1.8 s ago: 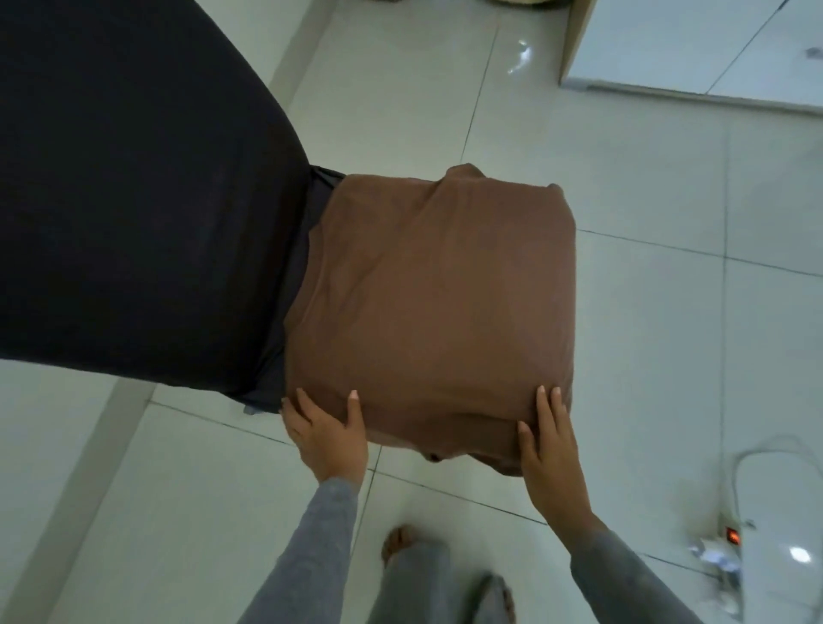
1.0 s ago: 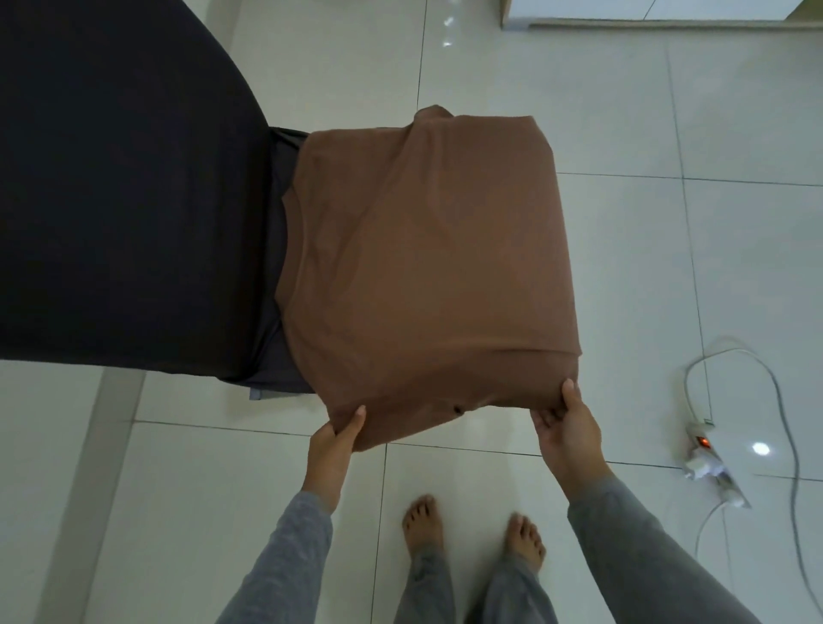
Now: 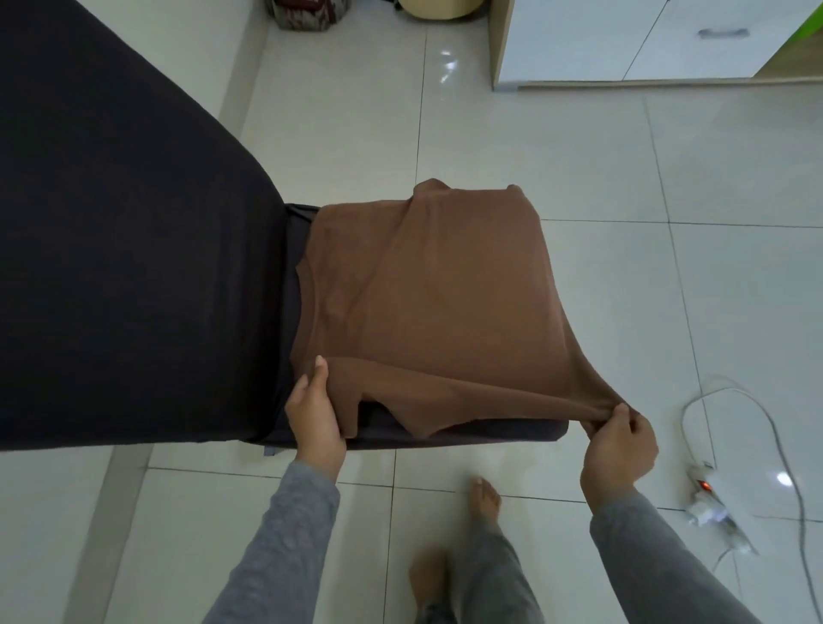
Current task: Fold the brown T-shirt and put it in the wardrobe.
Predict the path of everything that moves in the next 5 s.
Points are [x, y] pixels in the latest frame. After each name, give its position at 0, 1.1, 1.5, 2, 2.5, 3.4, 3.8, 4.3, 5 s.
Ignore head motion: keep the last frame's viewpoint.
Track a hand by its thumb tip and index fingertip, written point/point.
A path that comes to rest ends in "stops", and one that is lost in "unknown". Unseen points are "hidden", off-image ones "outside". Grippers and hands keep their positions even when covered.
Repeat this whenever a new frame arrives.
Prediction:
brown T-shirt: [435, 306] [431, 287] [429, 286] [421, 277] [424, 277] [419, 267] [424, 279] stops
left hand: [325, 357]/[334, 353] [347, 350]/[325, 332] [350, 351]/[323, 333] [363, 313]/[362, 281] [369, 265]/[344, 247] [379, 320]/[372, 322] [363, 285]/[355, 277] [345, 268]/[348, 274] [345, 274]/[345, 289]
right hand: [625, 410]/[610, 399] [561, 343]/[564, 340] [526, 334]/[532, 308] [433, 295]/[433, 305] [422, 265]/[437, 238] [458, 303]/[441, 299] [487, 283]/[482, 260] [472, 266]/[464, 262] [452, 267]/[464, 287]

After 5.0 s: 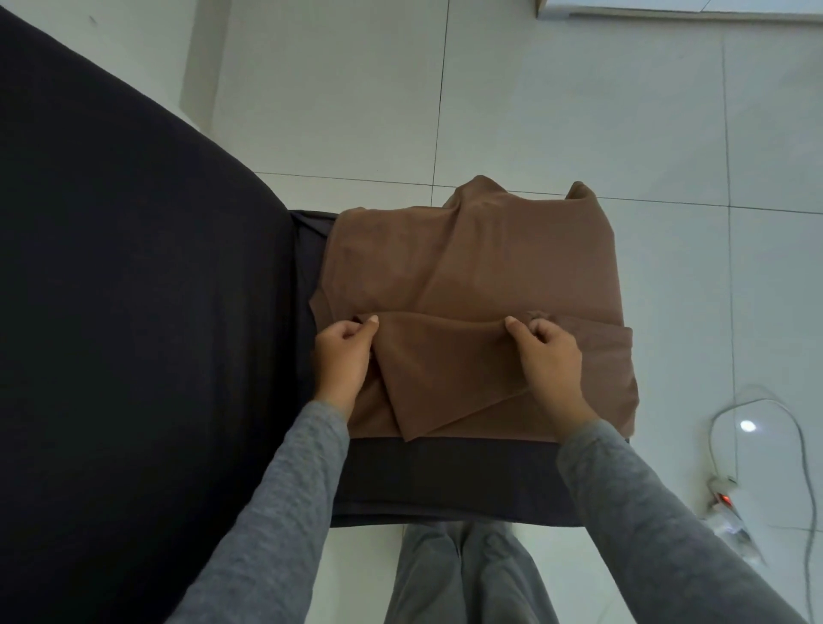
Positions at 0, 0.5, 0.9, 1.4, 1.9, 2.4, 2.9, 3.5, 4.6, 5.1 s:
brown T-shirt: [473, 318] [474, 317] [473, 319] [473, 318] [475, 316] [466, 318] [482, 318] [493, 321] [486, 304] [490, 291]
left hand: [373, 316]/[373, 337] [388, 312]/[388, 316] [394, 313]/[394, 318] [386, 329]/[367, 350] [377, 307]/[361, 295] [511, 348]/[495, 326] [504, 344]/[484, 320] [514, 342]/[476, 307] [497, 175]/[491, 174] [418, 171]/[418, 173]
right hand: [512, 316]/[529, 349] [502, 338]/[506, 352] [482, 366]/[486, 365] [495, 354]/[507, 396] [543, 311]/[537, 321] [627, 360]/[620, 323] [663, 326]/[658, 321] [617, 349]/[632, 319] [531, 202]/[522, 219] [587, 185]/[582, 189]

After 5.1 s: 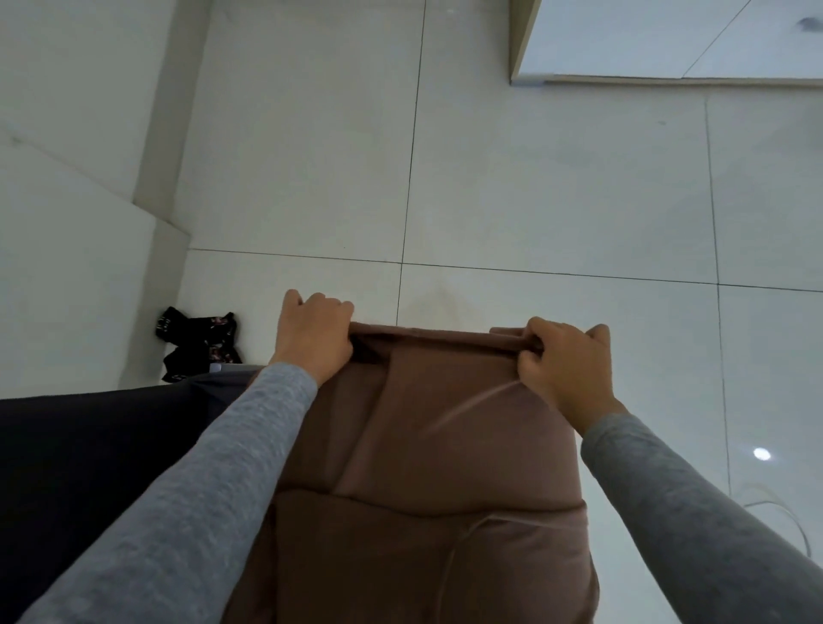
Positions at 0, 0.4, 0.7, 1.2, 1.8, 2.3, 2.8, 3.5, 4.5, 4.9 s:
brown T-shirt: [418, 482] [419, 485] [415, 493] [418, 560] [412, 535] [407, 530] [401, 539] [400, 569] [391, 589] [390, 597]
left hand: [345, 323]/[346, 324] [311, 330]/[312, 317] [318, 319]/[317, 318] [279, 541]/[281, 497] [274, 494]/[234, 483] [276, 472]/[275, 471] [271, 511]/[271, 511] [208, 538]/[242, 523] outside outside
right hand: [531, 352]/[527, 351] [593, 384]/[587, 392] [620, 438]/[603, 424] [678, 493]/[658, 456] [573, 513]/[564, 525] [564, 485]/[563, 506] [530, 505]/[517, 514] [556, 510]/[572, 484] outside outside

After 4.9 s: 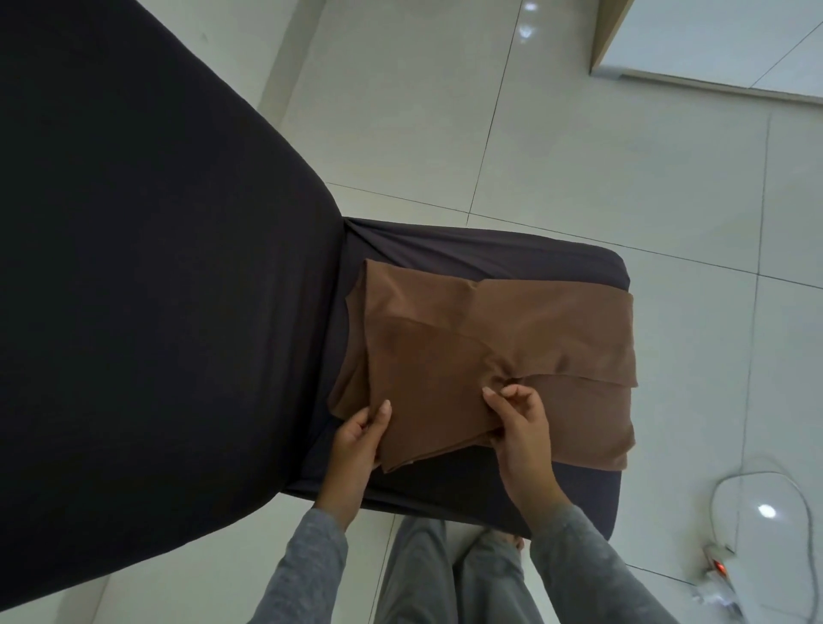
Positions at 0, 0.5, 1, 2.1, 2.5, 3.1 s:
brown T-shirt: [489, 371] [491, 359] [488, 354] [514, 363] [494, 368] [498, 364]
left hand: [389, 402]/[401, 403] [378, 333]/[388, 333] [439, 311]/[419, 287] [481, 356]/[502, 332] [457, 365]/[477, 344] [425, 284]/[426, 268]
right hand: [482, 393]/[499, 399] [502, 345]/[501, 341] [576, 349]/[593, 335] [683, 379]/[690, 362] [648, 398]/[645, 386] [577, 307]/[576, 290]

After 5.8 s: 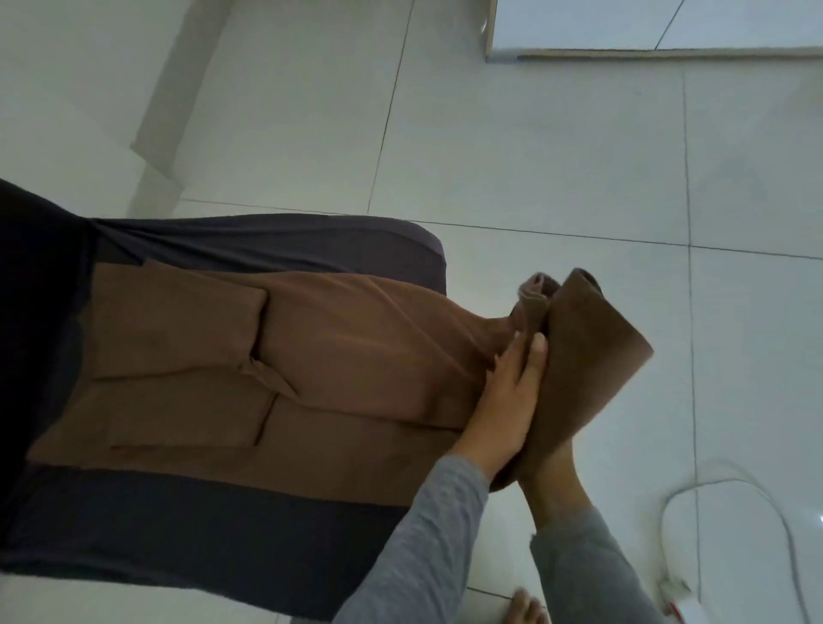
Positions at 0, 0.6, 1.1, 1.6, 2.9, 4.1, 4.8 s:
brown T-shirt: [334, 380] [246, 383] [165, 387] [189, 369] [188, 370] [193, 375] [193, 375]

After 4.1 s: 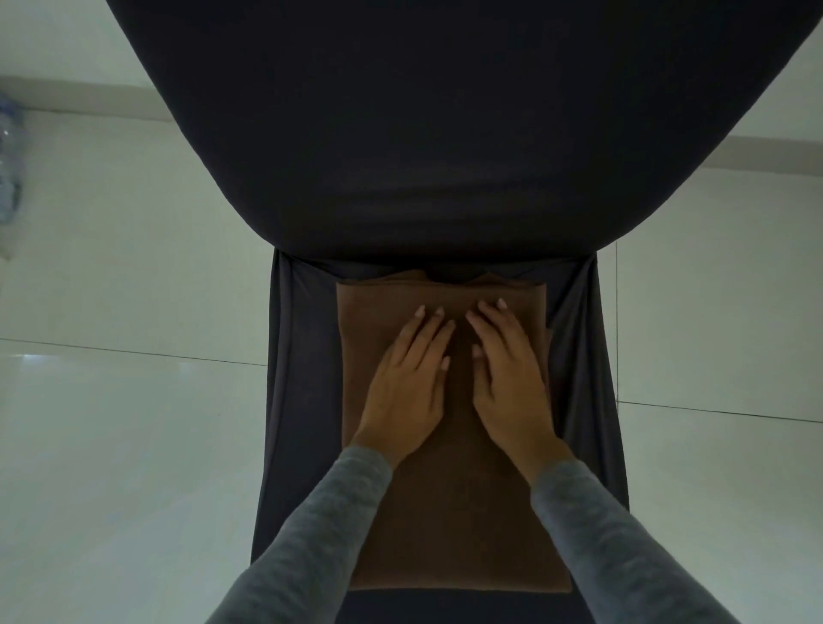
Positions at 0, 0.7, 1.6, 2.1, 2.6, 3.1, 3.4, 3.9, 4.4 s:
brown T-shirt: [450, 431] [450, 431] [435, 454] [439, 567] hidden hidden hidden hidden hidden
left hand: [442, 356]/[445, 320] [428, 451]/[414, 397] [428, 609]/[413, 522] [432, 576]/[428, 518] unknown
right hand: [480, 343]/[470, 311] [488, 453]/[506, 406] [505, 541]/[510, 548] outside unknown

